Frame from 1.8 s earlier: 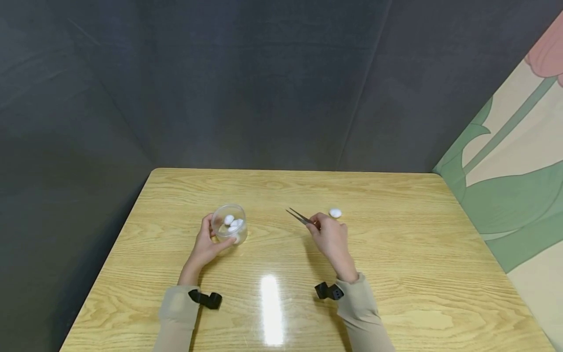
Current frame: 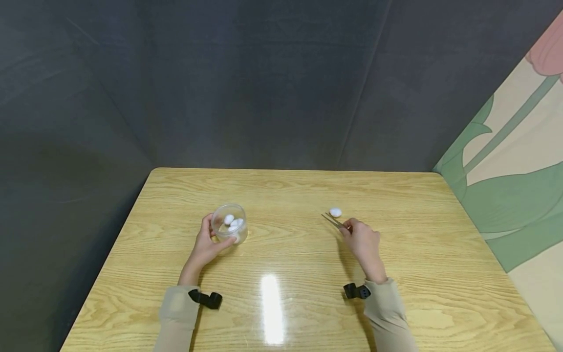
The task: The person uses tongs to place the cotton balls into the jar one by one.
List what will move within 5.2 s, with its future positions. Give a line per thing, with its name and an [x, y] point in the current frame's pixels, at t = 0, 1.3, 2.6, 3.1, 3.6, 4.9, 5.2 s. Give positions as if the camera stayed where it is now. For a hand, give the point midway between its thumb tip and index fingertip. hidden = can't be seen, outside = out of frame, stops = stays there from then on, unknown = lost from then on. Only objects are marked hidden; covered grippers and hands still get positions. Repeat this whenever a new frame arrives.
metal tweezers: [336, 223] [349, 220] [343, 217] [336, 214] [324, 212] [297, 210] [291, 210]
white cotton ball: [335, 212] [335, 212] [328, 205] [321, 202] [309, 199] [281, 198] [274, 198]
right hand: [348, 228] [361, 224] [354, 221] [347, 220] [336, 217] [309, 215] [303, 215]

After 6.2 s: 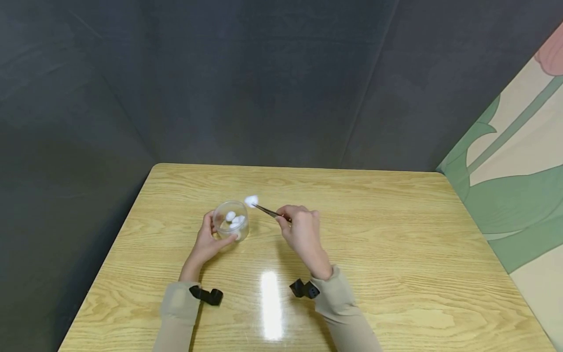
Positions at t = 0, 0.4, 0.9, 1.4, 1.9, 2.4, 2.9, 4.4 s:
metal tweezers: [269, 212] [261, 214] [253, 220] [251, 221] [262, 216] [275, 211] [287, 212] [320, 223]
white cotton ball: [252, 200] [242, 205] [236, 211] [238, 220] stops
right hand: [282, 216] [274, 218] [267, 224] [266, 225] [274, 221] [287, 217] [299, 217] [332, 229]

